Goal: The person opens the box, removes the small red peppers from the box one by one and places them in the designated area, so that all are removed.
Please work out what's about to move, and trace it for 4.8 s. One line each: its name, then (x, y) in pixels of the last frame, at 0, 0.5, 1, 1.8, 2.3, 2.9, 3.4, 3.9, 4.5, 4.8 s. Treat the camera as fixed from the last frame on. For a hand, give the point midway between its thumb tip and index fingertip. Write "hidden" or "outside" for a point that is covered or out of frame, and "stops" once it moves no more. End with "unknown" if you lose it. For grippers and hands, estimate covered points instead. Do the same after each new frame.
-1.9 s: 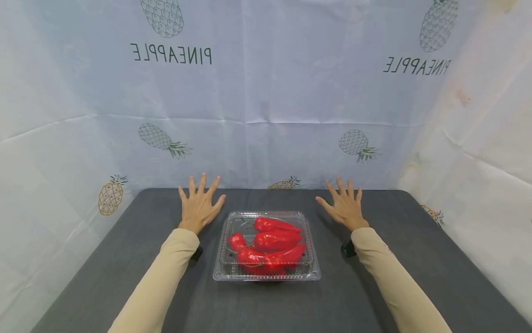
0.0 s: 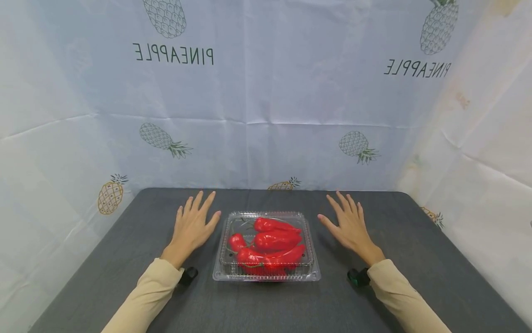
left hand: (214, 204) (212, 213) (213, 222) (215, 239) (217, 245) (215, 266) (215, 273) (214, 280) stops
right hand: (325, 208) (325, 216) (324, 226) (322, 242) (316, 251) (316, 261) (314, 263) (314, 263) (312, 270) (311, 272)

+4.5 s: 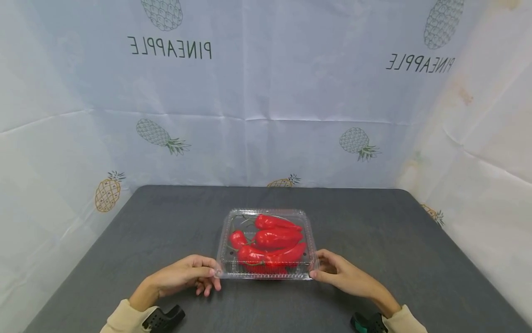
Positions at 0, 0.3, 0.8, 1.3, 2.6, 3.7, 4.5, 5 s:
left hand: (216, 281) (215, 283) (216, 279) (217, 275) (216, 267) stops
right hand: (311, 269) (311, 271) (312, 270) (312, 271) (312, 272) (314, 277) stops

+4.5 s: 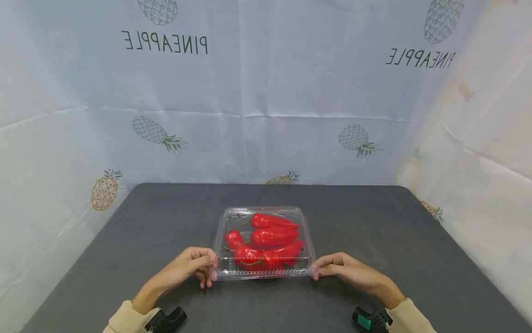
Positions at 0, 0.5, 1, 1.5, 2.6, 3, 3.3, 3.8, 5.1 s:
left hand: (212, 268) (212, 267) (213, 266) (213, 266) (213, 266) (213, 266) (212, 266) (212, 266) (216, 249)
right hand: (316, 275) (315, 277) (317, 278) (317, 274) (315, 278) (315, 279) (315, 280) (317, 266) (314, 252)

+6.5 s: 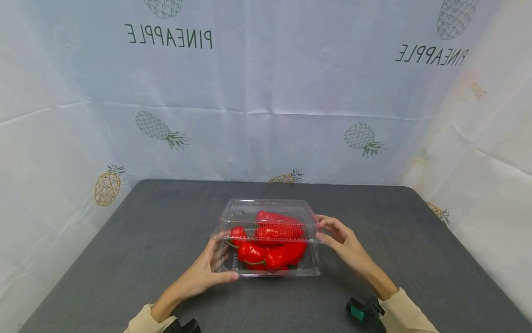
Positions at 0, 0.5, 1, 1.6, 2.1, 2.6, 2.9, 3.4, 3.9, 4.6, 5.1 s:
right hand: (319, 234) (318, 215) (316, 200) (312, 197) (305, 205) (306, 211) (301, 218) (290, 237) (283, 255) (278, 264) (280, 257)

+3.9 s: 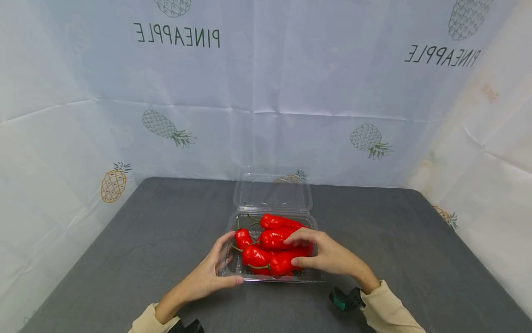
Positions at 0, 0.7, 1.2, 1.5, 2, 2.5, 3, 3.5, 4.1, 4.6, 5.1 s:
small red pepper: (290, 260) (287, 261) (289, 256) (292, 248) (300, 235) (306, 228) (312, 223) (319, 220) (326, 215) (326, 212) (327, 208)
right hand: (288, 256) (283, 265) (285, 257) (289, 247) (295, 237) (304, 229) (310, 221) (316, 217) (324, 209) (325, 206) (326, 202)

